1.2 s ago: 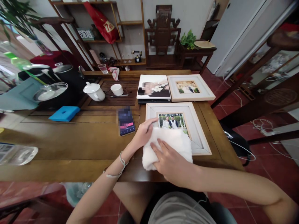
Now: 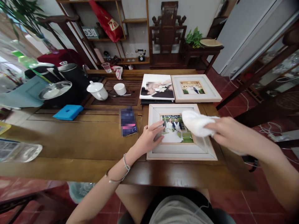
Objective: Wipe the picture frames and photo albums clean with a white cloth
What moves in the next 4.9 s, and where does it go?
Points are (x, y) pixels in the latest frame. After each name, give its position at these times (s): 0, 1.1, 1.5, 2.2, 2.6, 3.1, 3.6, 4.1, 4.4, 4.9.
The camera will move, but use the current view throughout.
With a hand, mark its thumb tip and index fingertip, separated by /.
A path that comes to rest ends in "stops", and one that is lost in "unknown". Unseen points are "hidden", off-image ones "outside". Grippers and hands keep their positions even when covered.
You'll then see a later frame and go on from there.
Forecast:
white cloth: (203, 124) (202, 120) (191, 116) (199, 110) (206, 162) (195, 104) (196, 158) (194, 111) (187, 136) (195, 112)
left hand: (162, 136)/(166, 129) (162, 135)/(166, 124) (160, 132)/(164, 121) (159, 131)/(165, 122) (158, 131)/(164, 122) (154, 134)/(164, 123) stops
right hand: (215, 132)/(201, 135) (216, 133)/(204, 133) (187, 127)/(182, 128) (193, 119)/(185, 115) (214, 182)/(196, 180) (195, 116)/(185, 112) (207, 178)/(193, 176) (189, 122)/(180, 114) (189, 151)/(176, 147) (190, 123)/(181, 119)

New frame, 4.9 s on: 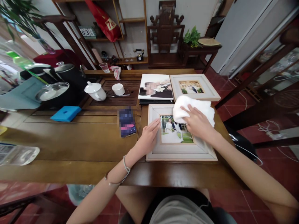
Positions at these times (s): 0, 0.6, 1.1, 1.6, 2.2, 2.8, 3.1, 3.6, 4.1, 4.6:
white cloth: (194, 111) (197, 152) (175, 146) (209, 146) (172, 111) (202, 113) (183, 114) (200, 150) (194, 115) (199, 136)
left hand: (153, 135)/(164, 123) (154, 133)/(164, 122) (156, 130)/(164, 122) (163, 138)/(166, 125) (163, 138)/(166, 129) (162, 137)/(165, 124) (159, 133)/(164, 123) stops
right hand: (189, 123)/(180, 119) (200, 166)/(186, 166) (161, 161)/(161, 157) (216, 149)/(206, 156) (177, 122)/(167, 124) (212, 117)/(199, 120) (180, 124)/(172, 123) (209, 163)/(195, 167) (188, 127)/(182, 126) (216, 142)/(205, 147)

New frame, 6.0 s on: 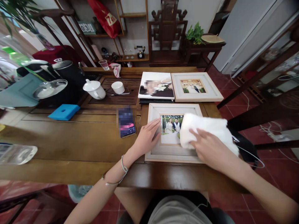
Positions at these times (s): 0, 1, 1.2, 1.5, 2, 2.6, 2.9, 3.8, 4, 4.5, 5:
white cloth: (207, 133) (191, 147) (189, 151) (195, 115) (188, 155) (195, 110) (192, 149) (176, 146) (181, 160) (201, 111) (210, 163)
left hand: (160, 133)/(164, 122) (160, 133)/(164, 122) (160, 133)/(164, 122) (160, 134)/(165, 122) (160, 134)/(164, 122) (161, 134)/(165, 123) (160, 133)/(165, 122) (158, 129)/(164, 123) (160, 130)/(165, 125) (162, 136)/(167, 130) (162, 135)/(167, 127)
right hand: (200, 146)/(191, 144) (194, 162)/(179, 158) (199, 169)/(181, 166) (196, 129)/(184, 125) (194, 170)/(181, 167) (191, 122)/(184, 120) (192, 165)/(184, 163) (164, 163)/(163, 160) (176, 182)/(174, 180) (199, 125)/(191, 123) (221, 176)/(205, 179)

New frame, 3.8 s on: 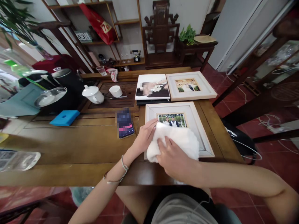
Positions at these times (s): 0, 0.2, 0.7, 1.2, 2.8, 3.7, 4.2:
white cloth: (173, 143) (178, 155) (195, 108) (206, 156) hidden (193, 121) (195, 102)
left hand: (156, 127)/(161, 122) (157, 129)/(162, 124) (160, 134)/(164, 128) (159, 134)/(164, 125) (160, 136)/(163, 126) (160, 136)/(163, 126) (157, 133)/(163, 124)
right hand: (162, 160)/(161, 157) (174, 176)/(173, 175) (194, 121)/(187, 120) (216, 167)/(202, 171) unknown

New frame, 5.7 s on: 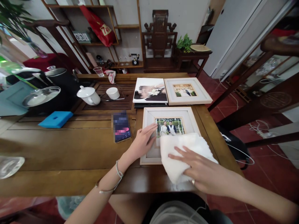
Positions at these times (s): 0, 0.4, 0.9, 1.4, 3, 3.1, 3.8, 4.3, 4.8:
white cloth: (186, 156) (190, 117) (191, 158) (187, 120) (188, 156) (189, 155) (190, 129) (190, 117) (177, 135)
right hand: (195, 173)/(179, 174) (191, 129)/(181, 129) (193, 173)/(182, 172) (184, 132)/(175, 128) (197, 169)/(183, 174) (200, 168)/(186, 175) unknown

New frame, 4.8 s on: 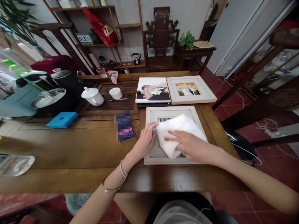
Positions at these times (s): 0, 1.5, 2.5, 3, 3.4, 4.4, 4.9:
white cloth: (181, 135) (199, 136) (200, 107) (188, 142) (191, 111) (210, 152) (156, 108)
left hand: (155, 134)/(160, 125) (159, 138)/(163, 129) (159, 139)/(163, 130) (159, 138)/(163, 129) (155, 135)/(163, 129) (157, 135)/(163, 127) (157, 135)/(164, 129)
right hand: (185, 148)/(174, 151) (198, 145)/(186, 141) (199, 113)/(191, 111) (195, 155)/(184, 159) (194, 121)/(184, 122) (203, 165)/(194, 167) (167, 117)/(157, 118)

